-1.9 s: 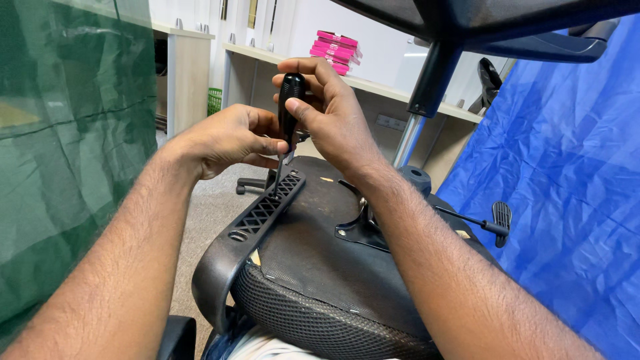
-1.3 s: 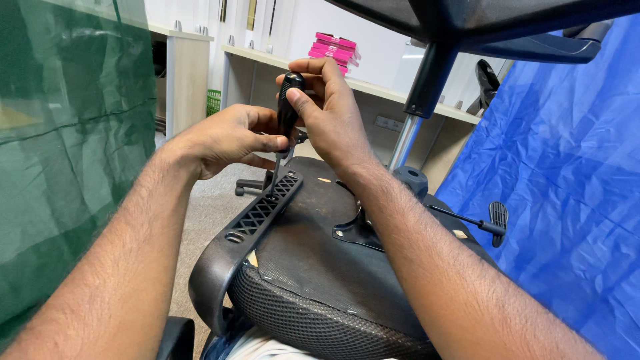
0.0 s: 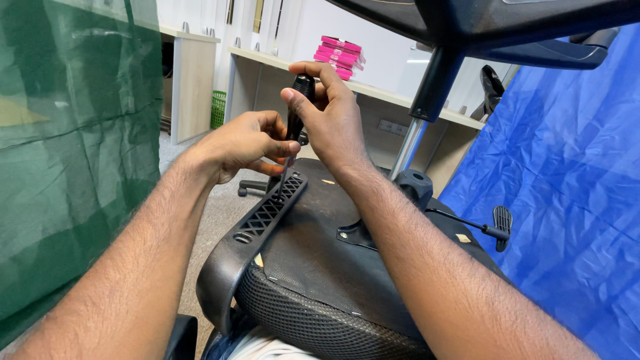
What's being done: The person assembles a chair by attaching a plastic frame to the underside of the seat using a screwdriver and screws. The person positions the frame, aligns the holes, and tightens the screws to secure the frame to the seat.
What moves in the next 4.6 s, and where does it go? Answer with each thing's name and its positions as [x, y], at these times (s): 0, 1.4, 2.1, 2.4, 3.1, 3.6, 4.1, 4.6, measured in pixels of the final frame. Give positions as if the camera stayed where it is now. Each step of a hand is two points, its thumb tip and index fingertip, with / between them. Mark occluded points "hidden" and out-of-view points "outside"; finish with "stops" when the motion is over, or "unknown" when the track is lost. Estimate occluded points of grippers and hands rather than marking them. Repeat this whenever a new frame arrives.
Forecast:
left hand: [298, 145]/[290, 144] [291, 138]/[303, 138] [296, 142]/[299, 146] [297, 141]/[308, 141] [300, 146]/[312, 144] [310, 152]/[305, 150] [298, 138]/[312, 137] [308, 150]/[302, 146]
right hand: [286, 93]/[292, 68] [317, 82]/[309, 70] [310, 89]/[304, 71] [316, 84]/[310, 68] [308, 93]/[302, 68] [299, 95]/[305, 73] [320, 90]/[313, 70] [297, 98]/[314, 74]

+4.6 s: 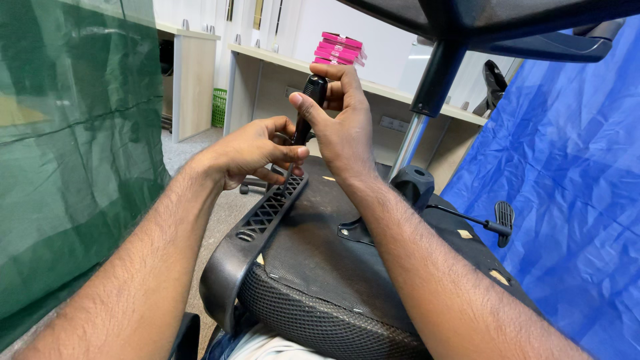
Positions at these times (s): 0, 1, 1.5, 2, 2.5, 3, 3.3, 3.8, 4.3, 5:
left hand: [307, 148]/[300, 144] [303, 144]/[303, 142] [300, 142]/[301, 144] [294, 136]/[300, 139] [301, 145]/[294, 141] [295, 137]/[307, 134] [304, 144]/[299, 141] [297, 138]/[306, 137] [304, 153]/[286, 143] [297, 141]/[289, 136]
right hand: [294, 96]/[311, 72] [296, 99]/[305, 66] [292, 96]/[302, 67] [305, 96]/[306, 68] [286, 101]/[306, 67] [311, 106]/[310, 69] [295, 101]/[308, 69] [313, 103]/[320, 68] [283, 98]/[294, 68] [284, 99]/[298, 63]

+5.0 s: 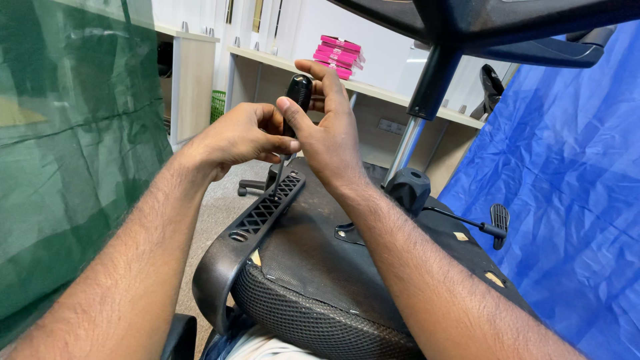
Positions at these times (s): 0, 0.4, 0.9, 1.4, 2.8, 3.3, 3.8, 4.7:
black-handled screwdriver: [290, 132] [291, 133] [287, 131] [291, 132] [285, 131] [281, 127] [277, 122] [272, 118]
left hand: [296, 143]/[288, 138] [300, 143]/[292, 140] [291, 139]/[288, 134] [301, 143]/[296, 139] [294, 141]/[287, 132] [292, 137]/[281, 133] [289, 131]/[280, 124] [282, 124]/[276, 122]
right hand: [284, 102]/[298, 65] [285, 105]/[306, 76] [289, 104]/[295, 66] [289, 102]/[307, 73] [286, 107]/[292, 64] [285, 102]/[288, 59] [277, 97]/[278, 57] [269, 92]/[268, 53]

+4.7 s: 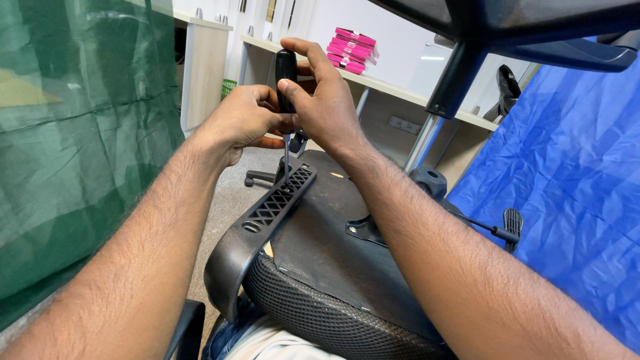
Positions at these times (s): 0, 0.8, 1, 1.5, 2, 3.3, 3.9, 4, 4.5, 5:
left hand: [296, 117]/[290, 114] [288, 121]/[289, 122] [292, 127]/[286, 125] [283, 125]/[290, 121] [294, 136]/[286, 126] [290, 131]/[289, 123] [291, 127]/[291, 119] [293, 128]/[290, 121] [292, 124]/[293, 120] [292, 122]/[292, 119]
right hand: [285, 84]/[287, 43] [285, 82]/[276, 47] [277, 74]/[280, 54] [290, 71]/[281, 58] [278, 68]/[281, 61] [289, 66]/[287, 58] [296, 61]/[291, 54] [285, 62]/[289, 53] [297, 60]/[284, 48] [291, 62]/[285, 51]

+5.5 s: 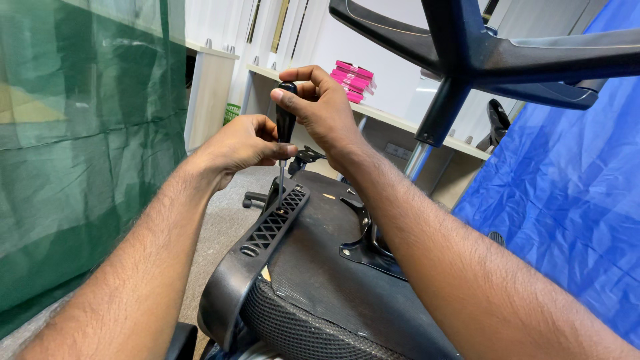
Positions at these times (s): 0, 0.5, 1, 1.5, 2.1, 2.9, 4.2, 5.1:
black-handled screwdriver: [284, 139] [284, 139] [282, 139] [288, 141] [292, 141] [289, 142] [457, 229] [456, 243]
left hand: [297, 151]/[285, 142] [288, 149]/[288, 142] [294, 147]/[295, 148] [296, 159]/[288, 153] [291, 155]/[290, 147] [293, 154]/[287, 145] [271, 210]/[265, 218] [269, 214]/[254, 218]
right hand: [276, 92]/[281, 78] [287, 90]/[284, 80] [291, 93]/[286, 79] [286, 95]/[292, 85] [297, 95]/[300, 82] [304, 95]/[303, 84] [503, 175]/[488, 170] [458, 202]/[483, 185]

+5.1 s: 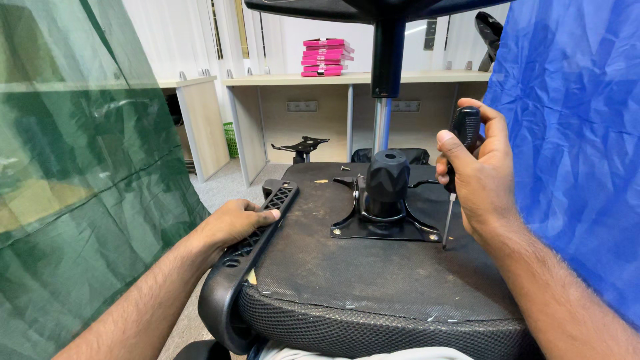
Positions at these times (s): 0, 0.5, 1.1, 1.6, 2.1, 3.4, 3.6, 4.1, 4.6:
black-handled screwdriver: [456, 176] [427, 175] [408, 183] [404, 182] [365, 210] [355, 232] stops
black plastic armrest frame: [236, 261] [235, 257] [228, 257] [221, 244] [213, 206] [265, 220] [262, 188] [228, 144] [231, 123]
small metal screw: hidden [265, 213] [264, 213] [260, 206] [261, 166] [339, 210] [347, 205] [340, 183] [335, 189]
left hand: [275, 215]/[265, 224] [277, 232]/[251, 233] [257, 264]/[231, 231] [246, 251]/[229, 226] [233, 223]/[223, 189] [302, 250]/[298, 240] [287, 244]/[282, 221] [240, 241]/[236, 206] [214, 232]/[220, 213]
right hand: [441, 136]/[462, 109] [397, 157]/[398, 152] [374, 179]/[370, 153] [375, 179]/[374, 154] [340, 234]/[344, 199] [341, 177]/[316, 192] [363, 168]/[329, 193] [362, 158]/[328, 164] [355, 169]/[334, 163]

